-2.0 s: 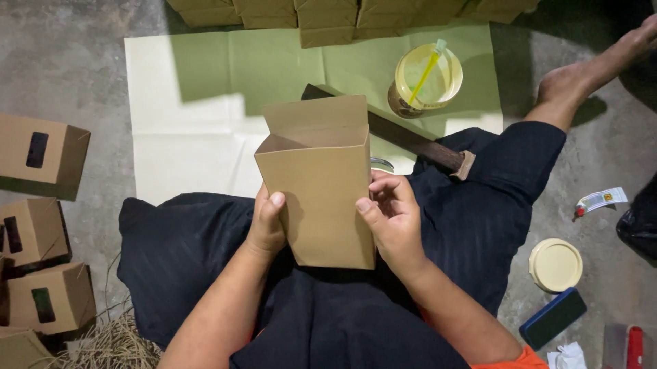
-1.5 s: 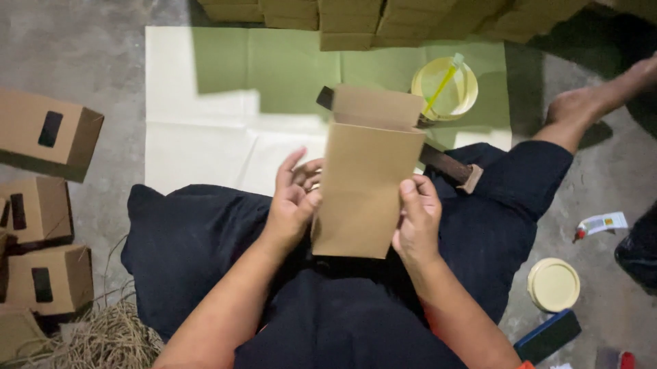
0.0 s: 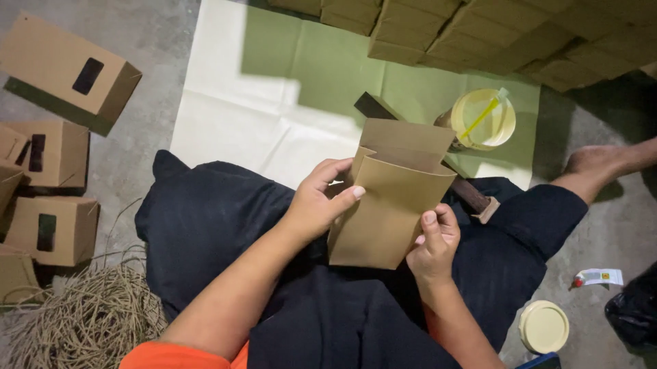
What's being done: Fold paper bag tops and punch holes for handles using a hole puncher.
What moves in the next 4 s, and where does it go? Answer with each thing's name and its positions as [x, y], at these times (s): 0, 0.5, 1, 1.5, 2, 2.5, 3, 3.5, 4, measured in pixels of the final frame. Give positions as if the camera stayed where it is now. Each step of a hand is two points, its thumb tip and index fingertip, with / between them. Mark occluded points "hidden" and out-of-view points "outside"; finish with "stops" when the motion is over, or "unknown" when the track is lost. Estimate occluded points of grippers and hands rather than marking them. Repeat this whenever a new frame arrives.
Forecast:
brown paper bag with window: [388, 197] [390, 200] [388, 208] [390, 215] [392, 222] [380, 224] [373, 229] [372, 236] [369, 240]
left hand: [363, 190]/[358, 162] [363, 192]/[362, 186] [366, 189]/[362, 188] [370, 201]/[370, 192] [385, 191]/[386, 199] [367, 185]/[366, 193] [360, 185]/[365, 187] [366, 184]/[386, 174] [348, 198]/[375, 186]
right hand: [430, 210]/[428, 213] [422, 201]/[426, 183] [418, 199]/[424, 188] [424, 187]/[426, 184] [427, 198]/[427, 181] [411, 191]/[407, 180] [401, 191]/[397, 178] [400, 195]/[395, 180] [401, 213]/[391, 187]

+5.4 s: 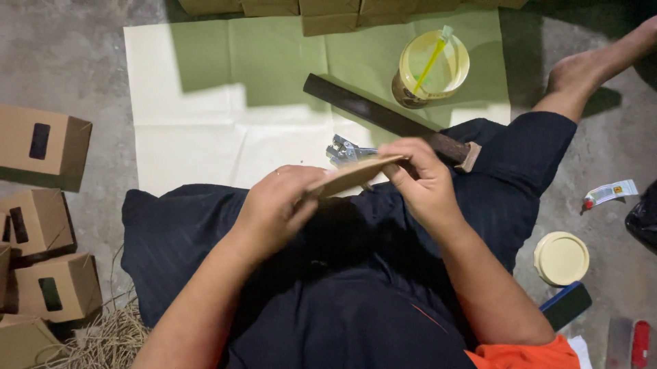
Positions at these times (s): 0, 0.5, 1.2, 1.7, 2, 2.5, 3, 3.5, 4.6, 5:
brown paper bag with window: [354, 178] [318, 119] [281, 86] [225, 102] [231, 103] [224, 108] [235, 110] [245, 110] [258, 107] [259, 103]
metal hole puncher: [349, 152] hidden hidden [348, 173] [341, 164] [314, 171] [314, 178] [321, 176] stops
left hand: [317, 190]/[326, 178] [329, 218]/[337, 204] [323, 155]/[328, 175] [272, 140]/[266, 139] [280, 144]/[271, 138] [283, 145]/[272, 136] [294, 151]/[279, 142] [309, 153]/[293, 142] [311, 157]/[296, 149] [309, 152]/[297, 149]
right hand: [384, 161]/[382, 151] [386, 175]/[383, 185] [335, 160]/[324, 163] [356, 196]/[370, 176] [348, 176]/[345, 181] [320, 213]/[313, 197] [316, 211]/[311, 194] [317, 209]/[314, 193] [317, 200]/[317, 185] [319, 202]/[317, 182]

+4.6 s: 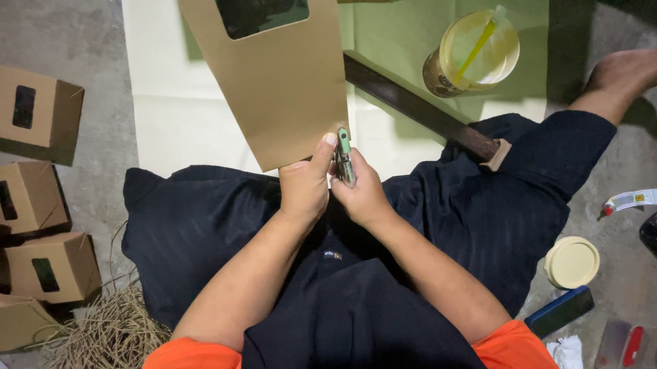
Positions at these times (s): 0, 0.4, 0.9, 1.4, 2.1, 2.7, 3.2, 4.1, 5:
brown paper bag with window: [279, 74] [280, 69] [246, 63] [283, 71] [350, 67] [354, 65] [356, 68] [312, 66] [332, 68]
metal hole puncher: [345, 157] [343, 157] [332, 160] [359, 140] [400, 144] hidden hidden [363, 150] [348, 160]
left hand: [335, 135]/[317, 125] [333, 130]/[318, 125] [308, 118]/[299, 120] [334, 129]/[321, 126] [342, 139]/[337, 143] [333, 143]/[335, 147] [335, 145]/[331, 131] [300, 122]/[295, 110] [310, 128]/[308, 115]
right hand: [333, 181]/[334, 165] [335, 183]/[334, 161] [335, 195]/[336, 144] [357, 139]/[362, 120] [354, 143]/[356, 146] [357, 137]/[359, 136] [348, 144]/[352, 140] [361, 173]/[359, 164] [341, 195]/[337, 177]

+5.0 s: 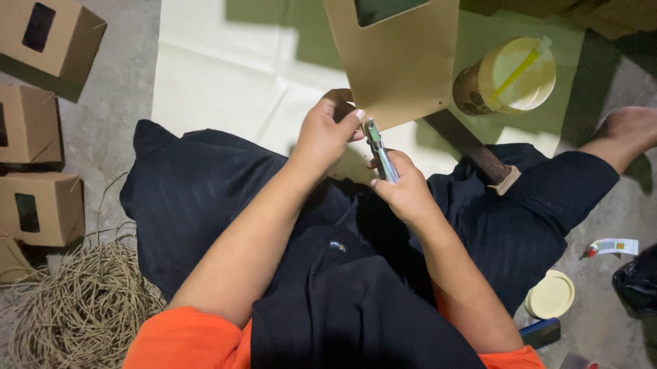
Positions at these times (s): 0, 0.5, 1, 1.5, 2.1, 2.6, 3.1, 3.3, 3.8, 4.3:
brown paper bag with window: [398, 53] [401, 57] [397, 54] [402, 60] [401, 54] [363, 36] [423, 78] [399, 85] [369, 147] [390, 109]
brown paper bag with window: [46, 33] [46, 33] [46, 33] [46, 33] [46, 33] [46, 33] [46, 33] [46, 33] [46, 33] outside
metal hole puncher: [380, 151] [380, 152] [378, 152] [374, 155] [375, 155] [387, 144] [394, 177] stops
left hand: [361, 109]/[359, 96] [363, 113]/[363, 99] [361, 113]/[360, 103] [366, 116]/[365, 112] [368, 117]/[366, 117] [348, 109]/[342, 96] [372, 141]/[369, 122] [360, 126]/[318, 65] [333, 150]/[310, 61] outside
right hand: [372, 183]/[370, 166] [371, 183]/[372, 166] [362, 177]/[370, 153] [368, 180]/[367, 164] [365, 180]/[378, 147] [380, 162]/[405, 133] [442, 136]/[444, 131] [441, 138]/[445, 128] [454, 149]/[452, 141] [455, 141]/[457, 135]

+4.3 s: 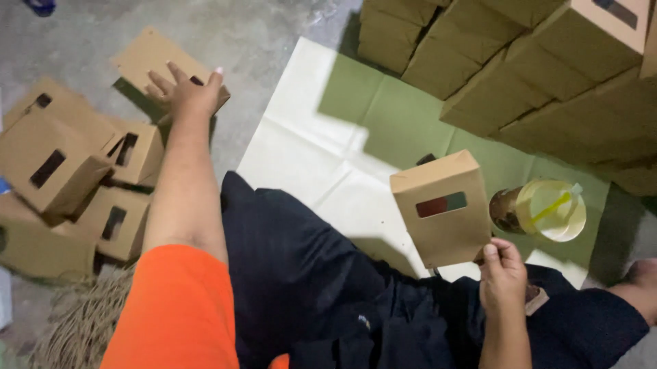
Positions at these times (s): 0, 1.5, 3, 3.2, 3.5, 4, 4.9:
brown paper bag with window: [443, 210] [420, 145] [309, 50] stops
brown paper bag with window: [159, 64] [348, 95] stops
brown paper bag with window: hidden hidden hidden hidden [535, 121] [477, 247] [510, 223]
left hand: [219, 72]/[167, 63] [398, 127]/[365, 103] unknown
right hand: [490, 247]/[492, 242] [465, 180]/[466, 175] [424, 208]/[425, 194] [436, 208]/[436, 193] [543, 212]/[524, 195] [495, 279]/[520, 270] [506, 259]/[533, 269]

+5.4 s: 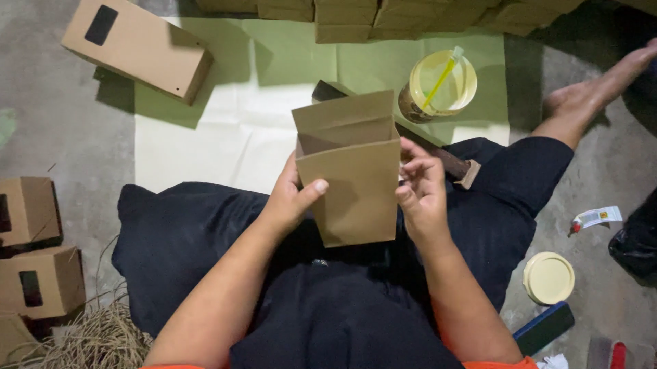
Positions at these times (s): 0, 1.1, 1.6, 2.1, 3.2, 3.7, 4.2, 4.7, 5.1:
brown paper bag with window: [350, 174] [359, 171] [356, 179] [350, 187] [352, 217] [355, 220] [349, 233] stops
left hand: [329, 182]/[316, 140] [326, 167]/[307, 138] [325, 172]/[320, 163] [325, 169]/[322, 175] [334, 187]/[343, 184] [333, 190]/[333, 198] [325, 189]/[344, 175] [319, 192]/[346, 181] [333, 195]/[345, 187]
right hand: [398, 184]/[408, 169] [399, 165]/[400, 171] [397, 173]/[404, 178] [385, 172]/[385, 158] [381, 177]/[376, 169] [380, 184]/[372, 177] [375, 186]/[365, 172] [373, 196]/[365, 184] [376, 187]/[362, 179]

